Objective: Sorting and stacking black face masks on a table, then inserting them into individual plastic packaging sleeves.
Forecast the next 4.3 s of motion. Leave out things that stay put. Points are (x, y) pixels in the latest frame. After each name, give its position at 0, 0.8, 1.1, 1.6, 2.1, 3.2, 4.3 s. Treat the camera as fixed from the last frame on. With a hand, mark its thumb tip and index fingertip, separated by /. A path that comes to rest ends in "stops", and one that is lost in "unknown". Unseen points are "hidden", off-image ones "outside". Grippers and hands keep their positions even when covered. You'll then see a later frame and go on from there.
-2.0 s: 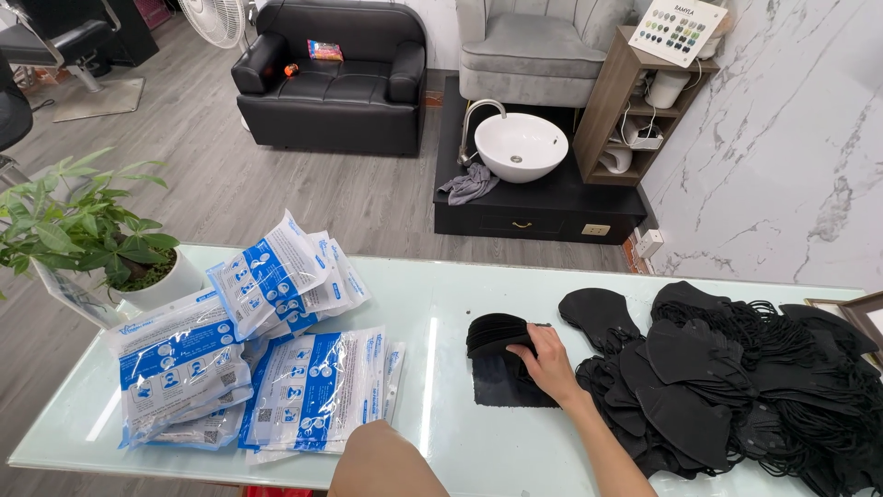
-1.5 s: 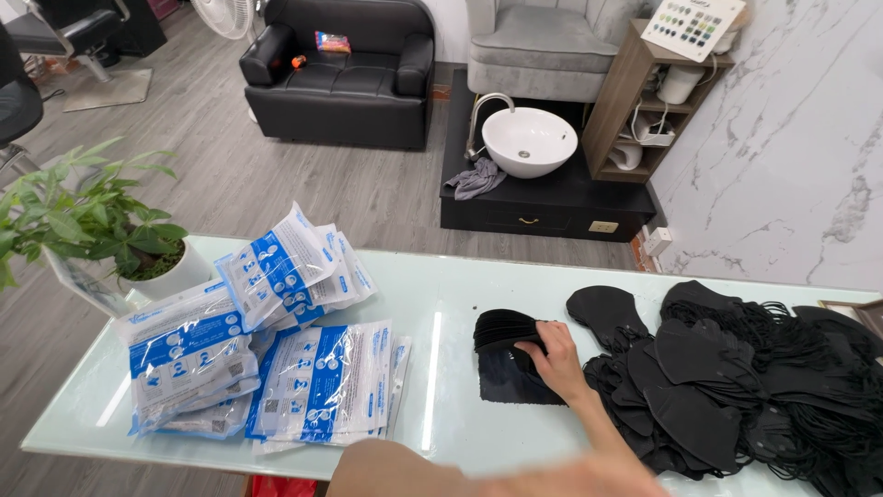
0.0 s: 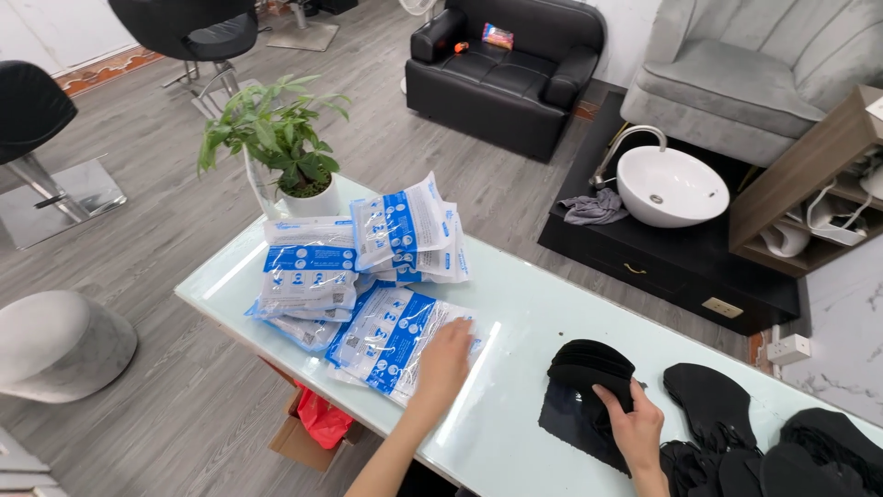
stack of black face masks: (593, 373) (590, 375) (587, 374) (613, 373) (645, 380) (601, 391) (612, 398)
blue and white plastic sleeve: (400, 342) (403, 343) (397, 340) (487, 322) (533, 338) (552, 328) (579, 374)
left hand: (472, 342)/(473, 324) (444, 375)/(454, 335) (443, 358)/(449, 328) (506, 348)/(512, 344) (565, 371)/(566, 369) (590, 362)/(589, 353) (607, 376)/(613, 372)
right hand: (598, 390)/(609, 388) (595, 392)/(610, 400) (594, 391)/(615, 406) (621, 381)/(630, 391) (658, 380)/(666, 376) (587, 386)/(593, 384) (598, 377)/(598, 374)

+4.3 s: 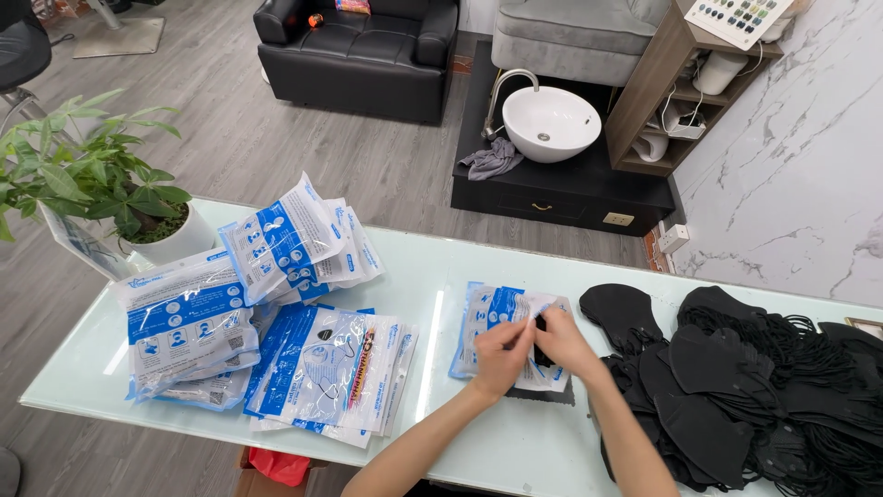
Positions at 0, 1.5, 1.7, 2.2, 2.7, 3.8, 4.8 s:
stack of black face masks: (542, 342) (523, 298) (527, 301) (529, 308) hidden hidden hidden
blue and white plastic sleeve: (508, 331) (521, 325) (524, 328) (526, 329) (525, 332) (527, 331) (519, 331)
left hand: (532, 326)/(535, 320) (526, 321)/(508, 292) (530, 323)/(513, 298) (529, 326)/(518, 303) (527, 319)/(517, 301) (524, 316)/(514, 304) (517, 311)/(509, 298)
right hand: (527, 326)/(526, 324) (523, 330)/(514, 307) (514, 339)/(522, 332) (521, 328)/(518, 305) (531, 316)/(516, 296) (521, 327)/(532, 311) (517, 318)/(508, 301)

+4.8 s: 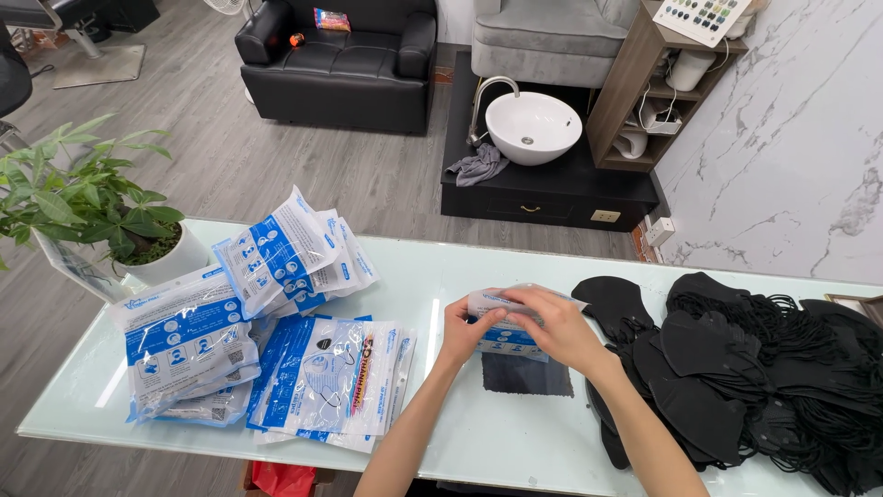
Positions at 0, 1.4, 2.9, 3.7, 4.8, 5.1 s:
blue and white plastic sleeve: (515, 326) (518, 333) (516, 340) (514, 337) (522, 353) (517, 354)
left hand: (511, 307)/(503, 295) (486, 296)/(489, 298) (507, 314)/(506, 312) (495, 307)/(493, 307) (511, 316)/(516, 319) (504, 316)/(501, 318)
right hand: (512, 313)/(502, 296) (558, 306)/(560, 310) (527, 311)/(528, 316) (540, 311)/(543, 312) (527, 314)/(523, 317) (527, 312)/(525, 317)

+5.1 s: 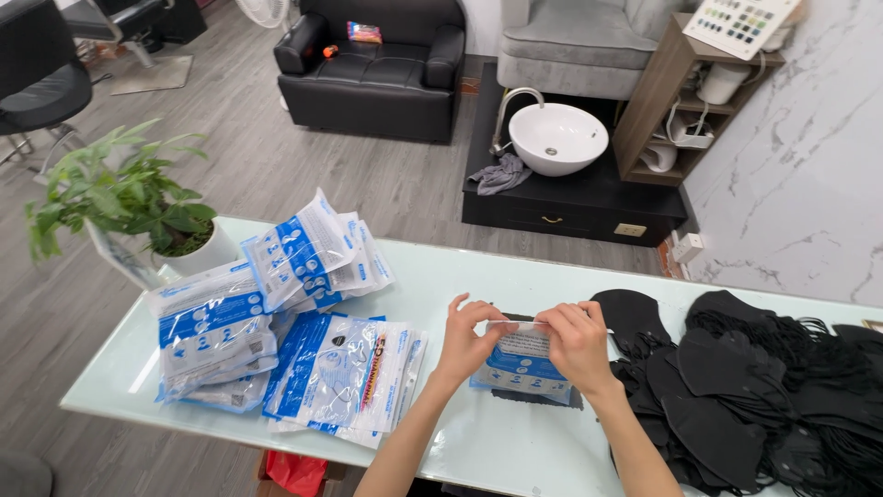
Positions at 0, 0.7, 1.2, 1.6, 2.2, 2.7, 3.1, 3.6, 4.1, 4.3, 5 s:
blue and white plastic sleeve: (524, 360) (518, 353) (524, 353) (538, 319) (223, 266) (197, 319) (209, 278) stops
black face mask: (629, 312) (629, 312) (629, 312) (629, 312) (629, 312) (629, 312) (629, 312) (629, 312) (629, 312) (629, 312) (611, 307)
left hand: (514, 323)/(511, 324) (488, 303)/(492, 309) (508, 356)/(509, 341) (501, 341)/(496, 316) (236, 300)/(190, 304) (209, 340)/(149, 361) (359, 281)/(320, 257) (520, 312)/(526, 300) stops
right hand: (538, 320)/(536, 325) (569, 320)/(567, 332) (563, 329)/(562, 327) (580, 313)/(575, 324) (555, 316)/(544, 321) (543, 321)/(539, 322) (529, 320)/(526, 326) (536, 327)/(535, 325) (581, 304)/(610, 287) (579, 301)/(603, 292) (626, 306)/(632, 285)

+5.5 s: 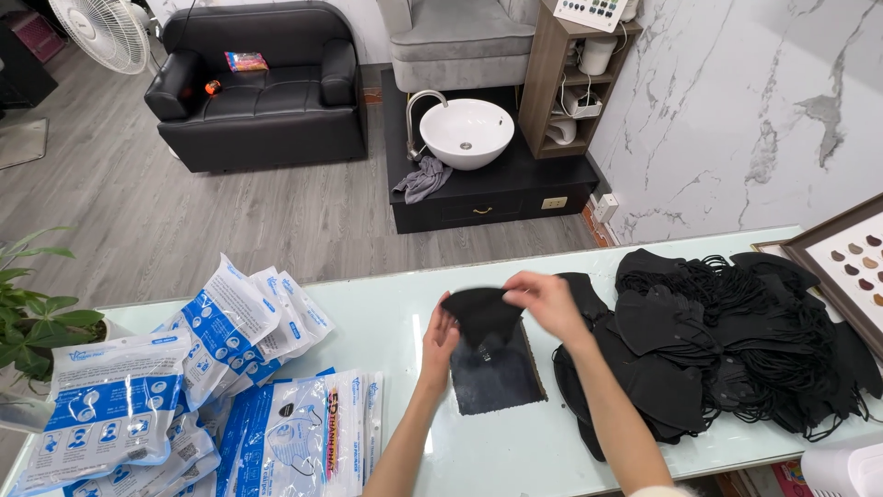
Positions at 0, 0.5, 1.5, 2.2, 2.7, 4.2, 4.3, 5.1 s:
black face mask: (481, 316) (467, 334) (461, 326) (462, 327) (460, 322) hidden hidden hidden
black face mask: (579, 294) (579, 294) (579, 294) (548, 301) (538, 293) (468, 318) stops
left hand: (456, 324)/(448, 295) (458, 318)/(453, 315) (451, 315)/(458, 320) (454, 315)/(461, 321) (453, 315)/(458, 315) (487, 336)/(467, 314) stops
right hand: (507, 297)/(504, 288) (531, 282)/(521, 276) (558, 296)/(550, 275) (560, 297)/(549, 277) (556, 273)/(550, 270) (545, 275)/(534, 261) (564, 283)/(553, 264) (569, 292)/(561, 269)

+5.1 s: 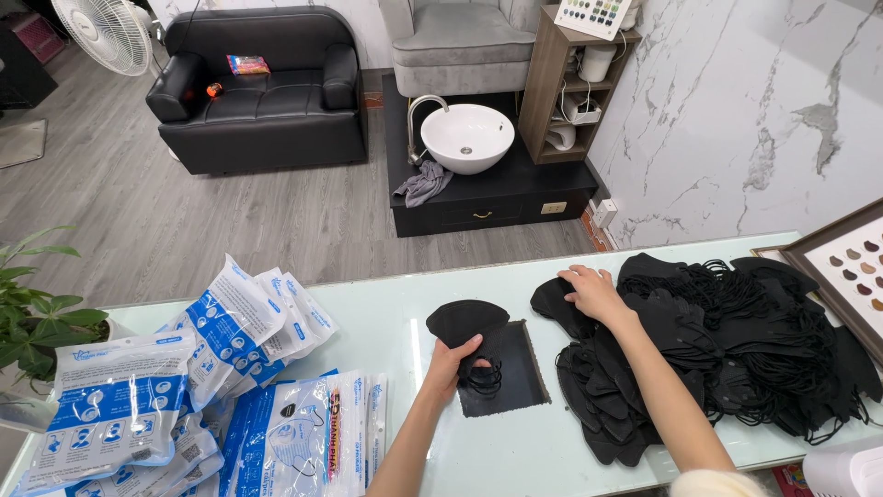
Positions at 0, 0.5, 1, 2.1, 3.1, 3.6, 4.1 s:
black face mask: (468, 323) (464, 322) (454, 312) hidden hidden hidden hidden
black face mask: (556, 300) (553, 298) (472, 343) (462, 327) (463, 323) (464, 320) (451, 311)
black face mask: hidden hidden (566, 301) (566, 301) (566, 301) (555, 292) (488, 340)
left hand: (484, 338)/(466, 316) (481, 333)/(465, 315) (438, 312)/(462, 313) (474, 335)/(466, 319) (476, 337)/(462, 318) (476, 335)/(462, 317) (441, 313)/(470, 314)
right hand: (567, 297)/(558, 274) (568, 285)/(564, 281) (482, 325)/(480, 319) (479, 305)/(470, 293) (569, 298)/(568, 275) (564, 271)/(566, 269) (503, 319)/(500, 310)

